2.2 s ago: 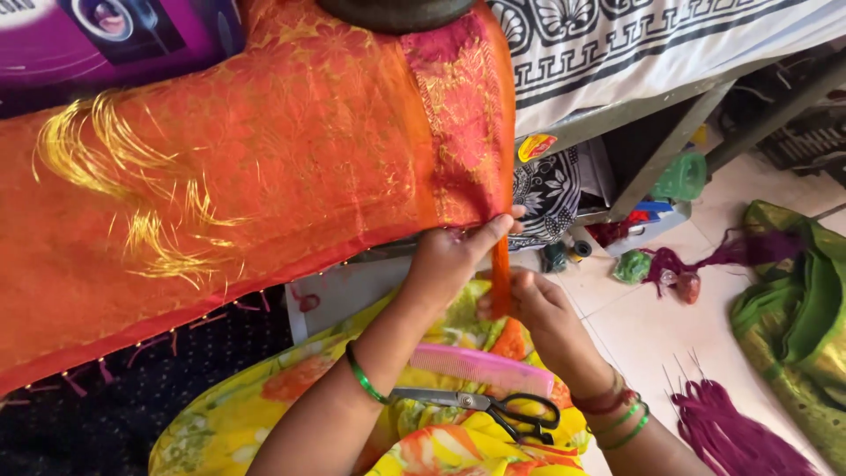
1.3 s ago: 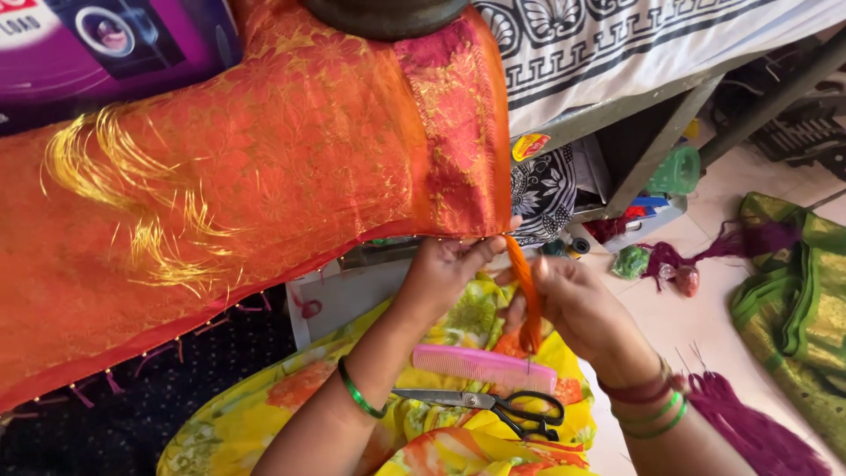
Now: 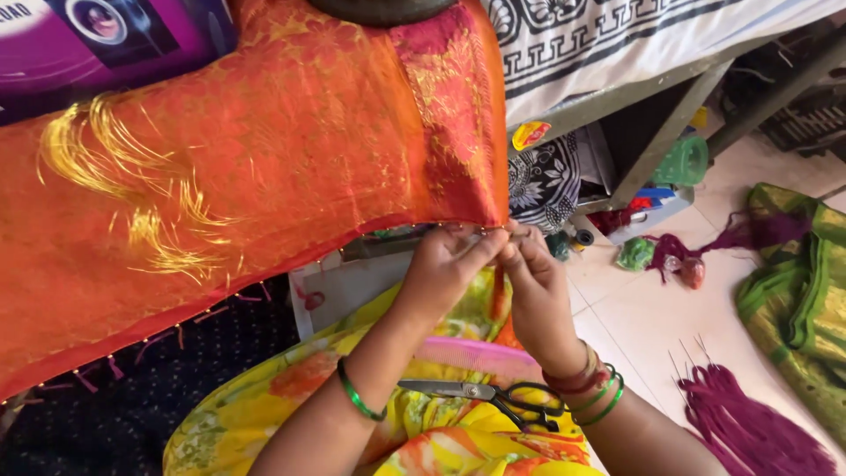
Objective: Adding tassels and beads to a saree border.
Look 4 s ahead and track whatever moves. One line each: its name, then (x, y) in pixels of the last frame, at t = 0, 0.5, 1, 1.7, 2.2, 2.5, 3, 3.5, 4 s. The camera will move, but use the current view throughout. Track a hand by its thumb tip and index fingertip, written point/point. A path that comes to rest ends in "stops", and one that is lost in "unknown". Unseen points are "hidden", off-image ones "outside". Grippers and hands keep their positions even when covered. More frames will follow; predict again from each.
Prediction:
orange thread tassel: (501, 271) (489, 238) (491, 259) (467, 275) (470, 258) (471, 260) (470, 247) (472, 264) (477, 257)
pink comb: (478, 357) (472, 349) (619, 265) (561, 230) (560, 250) (558, 254) (557, 247) (583, 221) (579, 247)
left hand: (494, 237)/(501, 229) (493, 216)/(502, 220) (492, 216)/(505, 219) (488, 220)/(494, 231) (479, 225)/(484, 234) (479, 222)/(483, 233) (482, 219)/(484, 231) stops
right hand: (507, 248)/(492, 262) (497, 352)/(498, 332) (615, 285)/(618, 271) (534, 252)/(511, 239) (531, 255)/(509, 255) (532, 259)/(512, 257) (537, 249)/(509, 247) (538, 247)/(513, 242) (552, 253)/(521, 247)

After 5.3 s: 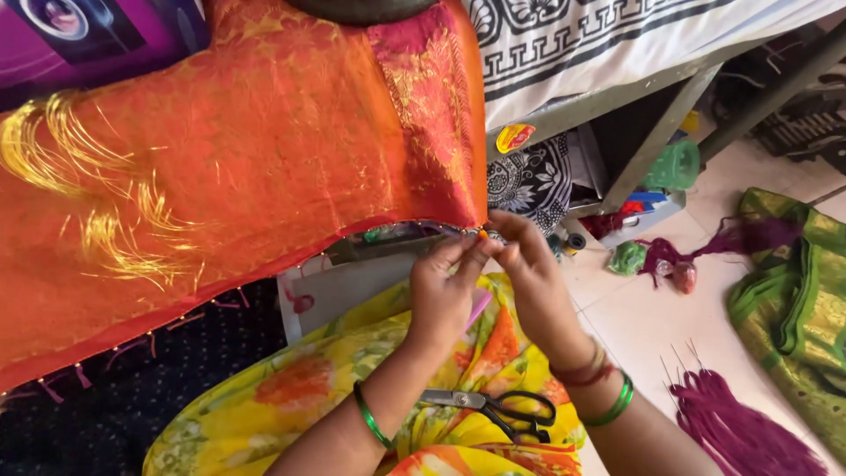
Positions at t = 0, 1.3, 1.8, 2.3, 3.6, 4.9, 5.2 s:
orange thread tassel: (482, 237) (475, 284) (485, 287) hidden (477, 273) (476, 262) (480, 269)
left hand: (488, 245)/(493, 244) (477, 247)/(480, 239) (483, 243)/(493, 241) (491, 238)/(490, 235) (476, 251)/(480, 240) (468, 245)/(480, 242) (477, 252)/(488, 252)
right hand: (502, 245)/(488, 230) (494, 245)/(474, 250) (500, 272)/(492, 279) (380, 204)/(373, 196) (420, 262)/(397, 258) (777, 248)/(774, 250) (515, 309)/(505, 281)

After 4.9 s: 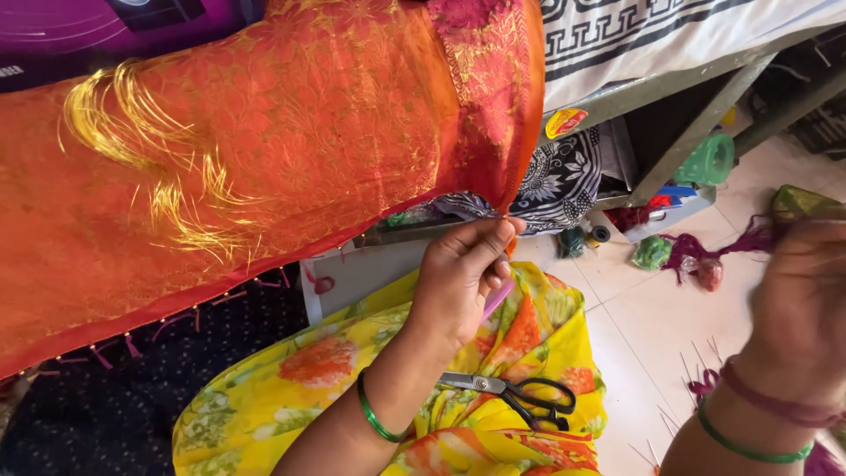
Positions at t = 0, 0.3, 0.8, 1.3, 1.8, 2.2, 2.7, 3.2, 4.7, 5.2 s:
orange thread tassel: (510, 246) (514, 253) (513, 252) (506, 252) (490, 251) (464, 279) (472, 232) (461, 239) hidden (472, 239)
single gold thread strand: hidden hidden (512, 288) (505, 299) (497, 293) (507, 231) (498, 218) (488, 205) hidden (478, 238)
left hand: (503, 228)/(515, 225) (513, 236)/(523, 236) (510, 239)/(521, 238) (497, 234)/(513, 237) (486, 234)/(498, 233) (490, 250)/(493, 250) (467, 237)/(474, 228) (479, 240)/(481, 234) (471, 249)/(466, 231) (468, 248)/(473, 245)
right hand: (836, 241)/(833, 242) (552, 295)/(542, 266) (518, 302)/(533, 268) (518, 308)/(517, 273) (509, 311)/(509, 288) (538, 233)/(524, 224) (453, 221)/(429, 210) (487, 211)/(474, 192) (470, 214)/(457, 210) (493, 256)/(489, 240)

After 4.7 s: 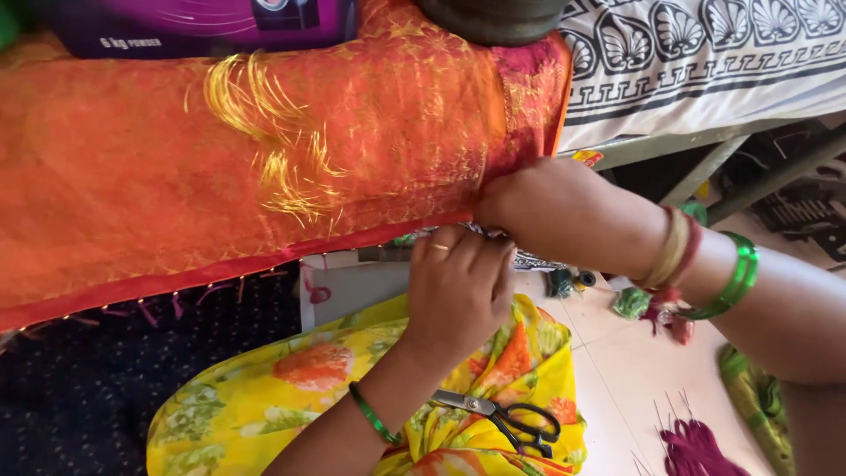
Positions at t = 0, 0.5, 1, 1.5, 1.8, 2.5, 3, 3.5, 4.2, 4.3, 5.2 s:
orange thread tassel: hidden (503, 246) (485, 288) (503, 260) (486, 294) (473, 258) (489, 288) (554, 264) (565, 257) (577, 259) (571, 245)
single gold thread strand: hidden (509, 248) (505, 246) (508, 266) (501, 265) (508, 254) hidden hidden (543, 235) stops
left hand: (505, 256)/(504, 239) (495, 257)/(499, 255) (494, 255)/(497, 257) (495, 261)/(499, 260) (493, 259)/(497, 256) (490, 257)/(487, 250) (483, 250)/(488, 229) (543, 242)/(542, 233) (538, 255)/(524, 252) (522, 245)/(516, 245) (550, 256)/(543, 256)
right hand: (507, 224)/(496, 219) (526, 264)/(524, 249) (521, 255)/(515, 249) (517, 305)/(523, 304) (502, 311)/(504, 304) (546, 279)/(520, 258) (500, 220)/(488, 214) (622, 180)/(618, 166) (555, 242)/(547, 243) (555, 241)/(548, 242) (550, 240)/(555, 238)

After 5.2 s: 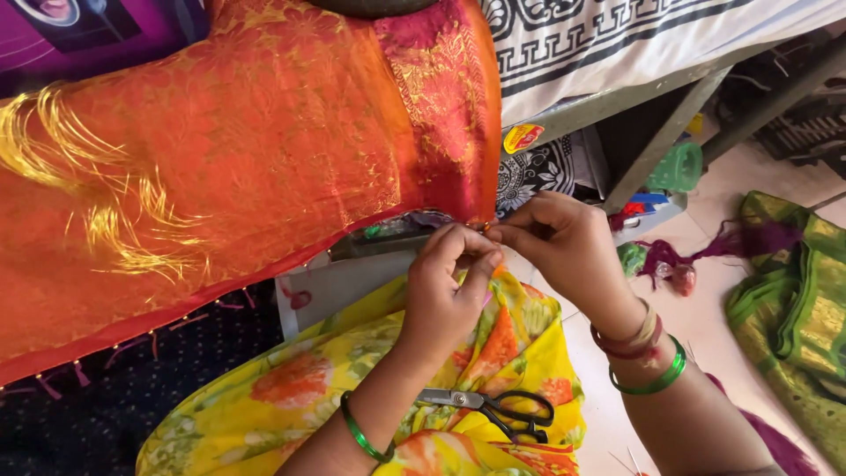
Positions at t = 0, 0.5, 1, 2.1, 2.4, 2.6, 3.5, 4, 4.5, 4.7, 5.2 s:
orange thread tassel: (492, 251) (474, 267) (485, 297) (498, 246) (487, 272) (487, 272) (487, 272) (475, 272) (470, 273) (469, 274) (458, 285)
single gold thread strand: (488, 231) (495, 241) (484, 239) (494, 250) (498, 233) (488, 235) (487, 228) hidden hidden hidden hidden
left hand: (497, 253)/(490, 254) (500, 262)/(494, 253) (485, 262)/(480, 259) (494, 271)/(492, 251) (472, 253)/(477, 233) (472, 248)/(467, 243) (470, 221)/(457, 230) (491, 243)/(489, 239) (471, 251)/(470, 247) (466, 253)/(461, 246) (480, 255)/(477, 252)
right hand: (499, 234)/(505, 231) (523, 268)/(502, 252) (499, 269)/(481, 247) (512, 261)/(508, 256) (522, 245)/(518, 235) (514, 241)/(510, 233) (528, 247)/(499, 238) (515, 260)/(512, 248) (487, 246)/(476, 221) (486, 254)/(466, 238) (507, 262)/(490, 236)

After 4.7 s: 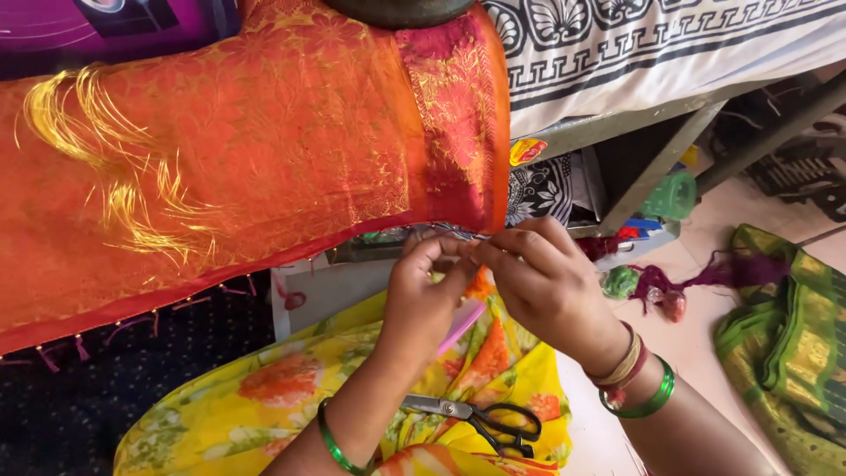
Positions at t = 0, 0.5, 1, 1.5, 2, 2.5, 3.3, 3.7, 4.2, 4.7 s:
orange thread tassel: (481, 278) (471, 287) (491, 281) (483, 265) (484, 281) (486, 261) (501, 262) (501, 262) (495, 248) (489, 235)
single gold thread strand: hidden hidden (508, 248) (503, 243) (497, 243) (525, 248) (513, 243) (509, 249) (505, 262) hidden
left hand: (476, 259)/(472, 252) (492, 261)/(489, 257) (493, 255)/(485, 253) (479, 249)/(476, 250) (481, 248)/(477, 248) (478, 247)/(475, 248) (485, 243)/(483, 240) (493, 237)/(489, 240) (498, 273)/(493, 273) (492, 228)/(482, 226)
right hand: (497, 260)/(480, 243) (518, 269)/(502, 243) (538, 254)/(535, 249) (540, 247)/(525, 236) (526, 248)/(504, 237) (535, 260)/(533, 237) (533, 259)/(531, 255) (544, 263)/(539, 267) (518, 286)/(513, 279) (524, 456)/(517, 437)

